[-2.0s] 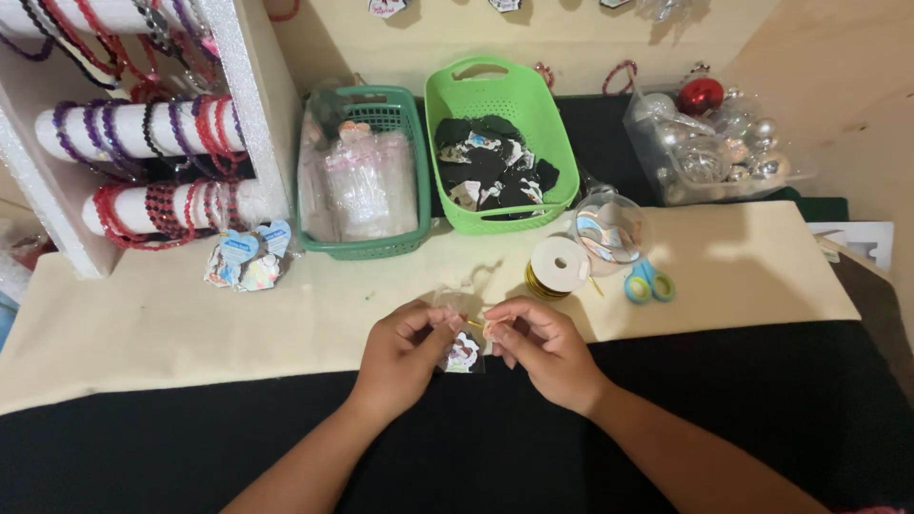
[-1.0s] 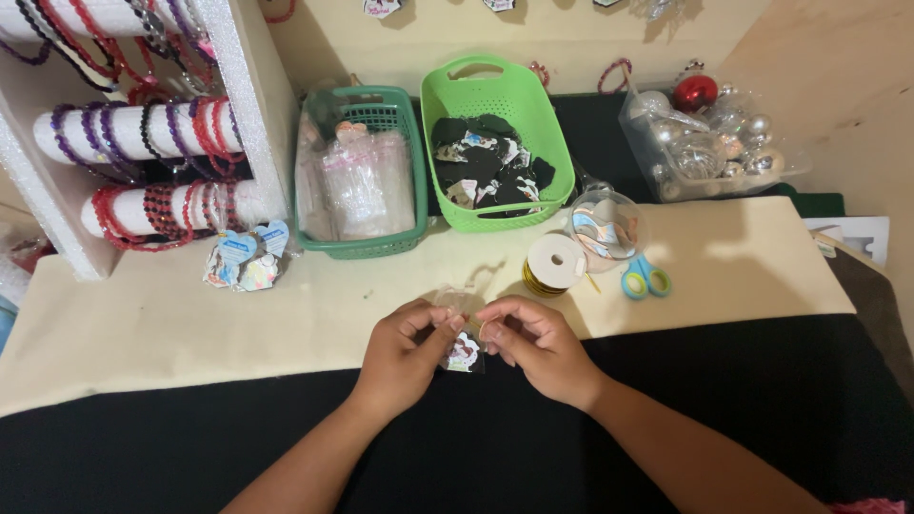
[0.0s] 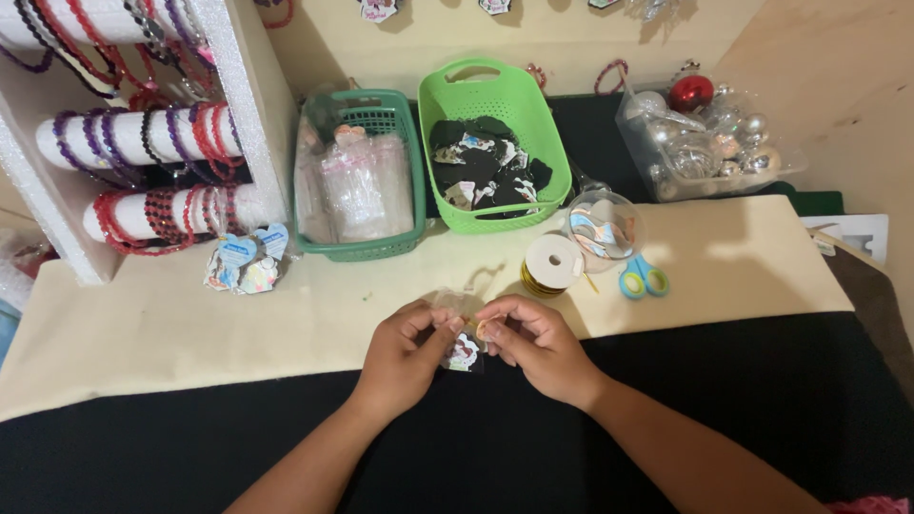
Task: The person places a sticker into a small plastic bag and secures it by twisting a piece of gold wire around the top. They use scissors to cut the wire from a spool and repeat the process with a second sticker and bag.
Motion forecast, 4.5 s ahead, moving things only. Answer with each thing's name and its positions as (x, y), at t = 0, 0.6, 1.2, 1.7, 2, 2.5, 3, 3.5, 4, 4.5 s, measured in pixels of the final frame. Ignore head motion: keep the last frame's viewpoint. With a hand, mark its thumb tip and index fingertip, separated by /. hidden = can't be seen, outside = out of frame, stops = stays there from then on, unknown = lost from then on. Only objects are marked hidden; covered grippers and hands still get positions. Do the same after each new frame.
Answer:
small bagged sticker with orange heart tag and gold tie: (461, 343) (467, 345) (470, 347) (476, 345) (479, 348) stops
left hand: (456, 326)/(461, 327) (463, 332)/(466, 329) (463, 334)/(470, 328) (474, 341)/(482, 324) (466, 337)/(472, 322) (470, 337)/(474, 329) stops

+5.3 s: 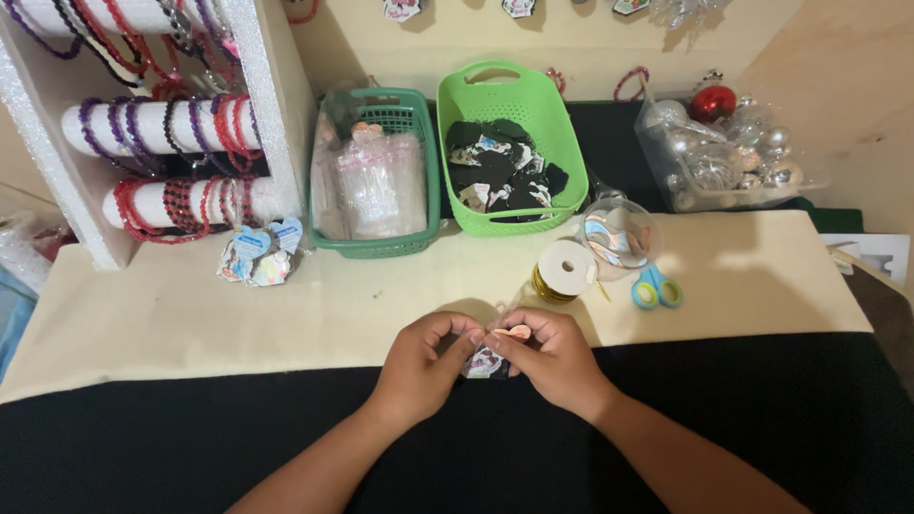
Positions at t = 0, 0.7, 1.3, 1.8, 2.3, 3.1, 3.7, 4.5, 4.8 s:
small bagged sticker with orange heart tag and gold tie: (487, 353) (492, 358) (501, 417) (497, 387) (490, 347) (485, 330) (192, 230) (199, 253) (201, 255)
left hand: (478, 338)/(480, 338) (479, 344)/(480, 344) (480, 429)/(484, 313) (478, 389)/(480, 324) (473, 342)/(479, 332) (476, 337)/(475, 327) (171, 227)/(168, 217) (182, 246)/(179, 233) (252, 225)/(236, 200)
right hand: (495, 341)/(491, 337) (499, 346)/(497, 346) (498, 430)/(483, 377) (498, 388)/(490, 367) (515, 325)/(508, 313) (506, 335)/(503, 328) (513, 326)/(504, 314) (508, 328)/(498, 320) (508, 327)/(498, 319)

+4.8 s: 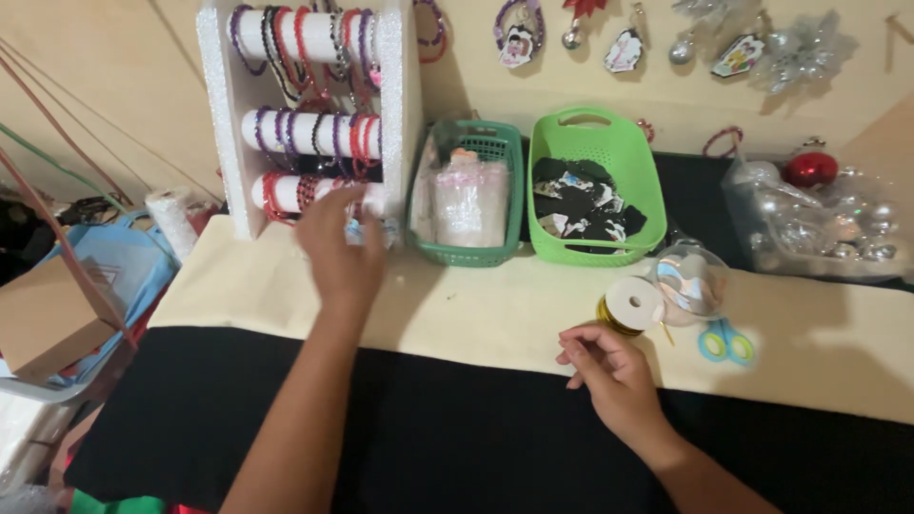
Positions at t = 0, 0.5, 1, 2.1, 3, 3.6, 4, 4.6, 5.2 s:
small clear plastic bag: hidden hidden (473, 159) (547, 374) (545, 368) (561, 369) (558, 368) (537, 356) (536, 355)
left hand: (368, 213)/(362, 191) (458, 183)/(463, 171) (460, 155)/(469, 144) (532, 328)/(541, 328) (553, 363)/(557, 359) (557, 365)/(573, 347) (552, 358)/(566, 351) (537, 344)/(544, 346) (536, 344)/(542, 348)
right hand: (571, 345)/(562, 337) (571, 350)/(562, 346) (572, 346)/(563, 343) (553, 353)/(553, 350) (563, 356)/(573, 350) (571, 353)/(573, 350) (570, 358)/(580, 357) (626, 197)/(626, 183) (590, 229)/(600, 215)

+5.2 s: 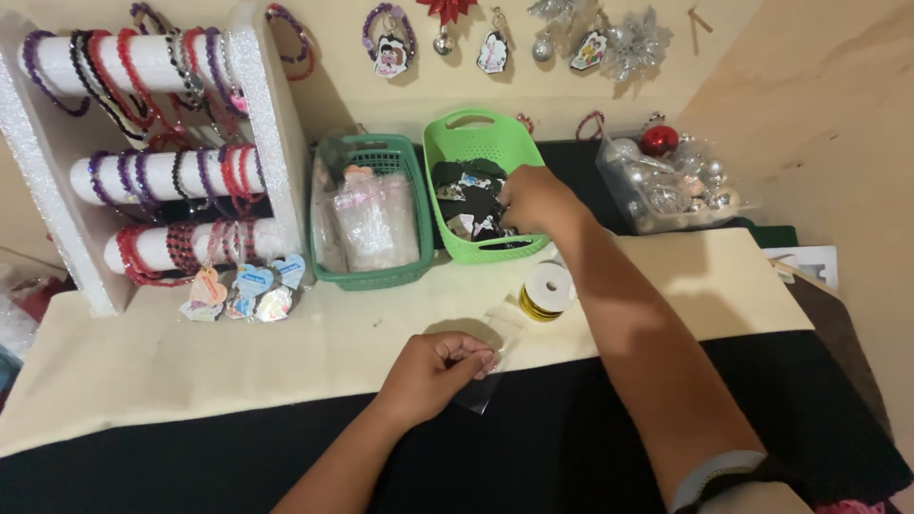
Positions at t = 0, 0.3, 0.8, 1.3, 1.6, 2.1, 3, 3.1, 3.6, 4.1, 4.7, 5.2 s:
small clear plastic bag: (487, 368) (484, 360) (483, 360) (501, 370) (500, 375) (503, 376) (500, 369) (499, 366) (511, 335) (517, 337) (513, 333) (506, 334)
cartoon sticker with red figures: hidden (523, 194) (527, 319) (521, 327) (515, 341) (507, 351) (498, 355) (495, 365) (501, 345) (502, 348) (497, 342) (489, 341)
left hand: (485, 358)/(490, 360) (481, 351)/(484, 353) (484, 354)/(486, 354) (499, 373)/(503, 367) (500, 372)/(503, 368) (497, 374)/(504, 372) (496, 365)/(501, 361) (496, 365)/(502, 359) (492, 359)/(491, 340) (493, 360)/(491, 359) (491, 359)/(496, 352) (489, 356)/(495, 348)
right hand: (506, 230)/(511, 214) (527, 199)/(524, 179) (553, 316)/(556, 299) (544, 323)/(544, 310) (534, 334)/(528, 319) (526, 338)/(524, 322) (534, 338)/(518, 332) (526, 347)/(510, 340) (527, 339)/(521, 327) (528, 348)/(530, 335) (531, 345)/(528, 333) (520, 357)/(516, 334)

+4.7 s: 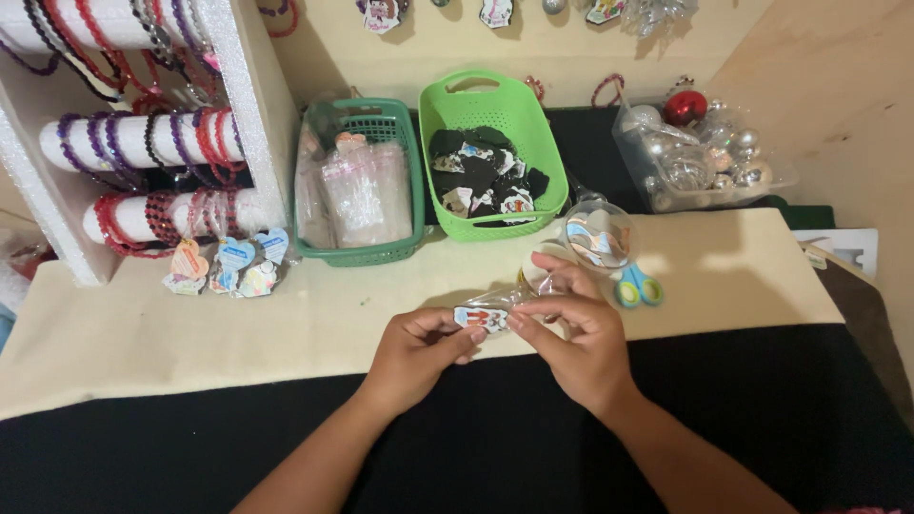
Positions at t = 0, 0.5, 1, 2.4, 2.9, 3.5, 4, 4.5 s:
small clear plastic bag: (498, 310) (491, 310) (488, 302) (480, 342) (481, 340) (477, 339) stops
cartoon sticker with red figures: (481, 318) (472, 317) (464, 308) (478, 351) stops
left hand: (475, 335)/(481, 328) (473, 332)/(480, 324) (463, 314)/(471, 314) (471, 332)/(474, 329) stops
right hand: (516, 323)/(514, 310) (504, 335)/(500, 311) (523, 314)/(521, 294) (491, 334)/(492, 328) (488, 325)/(487, 322) (493, 327)/(484, 316) (492, 331)/(486, 325) (493, 324)/(489, 308)

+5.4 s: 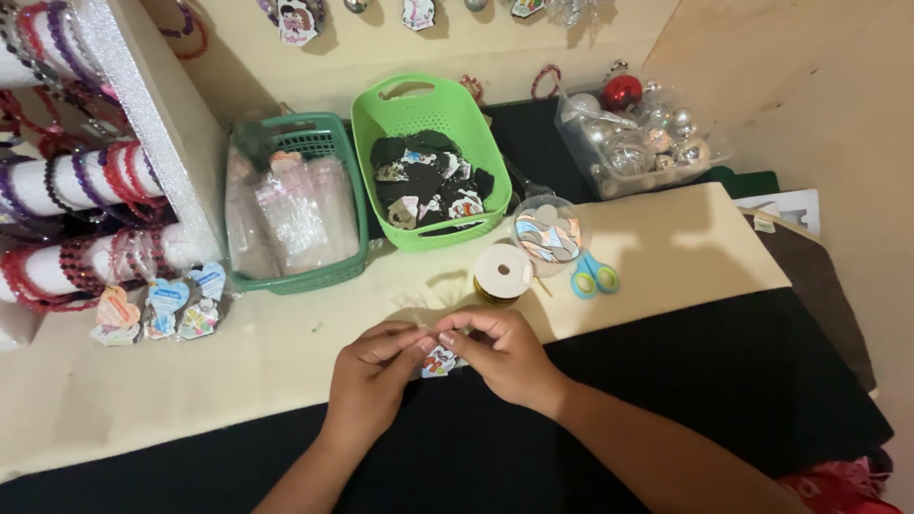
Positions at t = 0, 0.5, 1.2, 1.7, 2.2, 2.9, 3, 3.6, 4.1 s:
small clear plastic bag: (440, 350) (437, 359) (431, 367) (428, 366) (439, 383) (420, 356) (422, 355) (419, 357) (432, 357)
cartoon sticker with red figures: (438, 360) (438, 372) (430, 384) (427, 384) (438, 394) (421, 370) (422, 370) (420, 371) (432, 369)
white spool of gold wire: (501, 274) (501, 274) (501, 274) (501, 274) (501, 274) (491, 273) (486, 271) (471, 269) (471, 269)
short piece of gold wire: (544, 286) (544, 286) (544, 286) (544, 286) (544, 286) (525, 291) (522, 292) (506, 296) (461, 322)
left hand: (428, 346)/(434, 335) (430, 353)/(435, 343) (429, 356)/(436, 351) (432, 364)/(435, 361) (440, 375)/(450, 375) (422, 343)/(428, 347) (424, 342)/(429, 347) (420, 342)/(424, 347) (428, 350)/(434, 344)
right hand: (447, 337)/(437, 333) (448, 341)/(437, 329) (438, 357)/(450, 343) (458, 321)/(447, 321) (448, 357)/(441, 351) (512, 300)/(497, 271) (493, 304)/(486, 277) (516, 286)/(506, 275) (479, 330)/(471, 324)

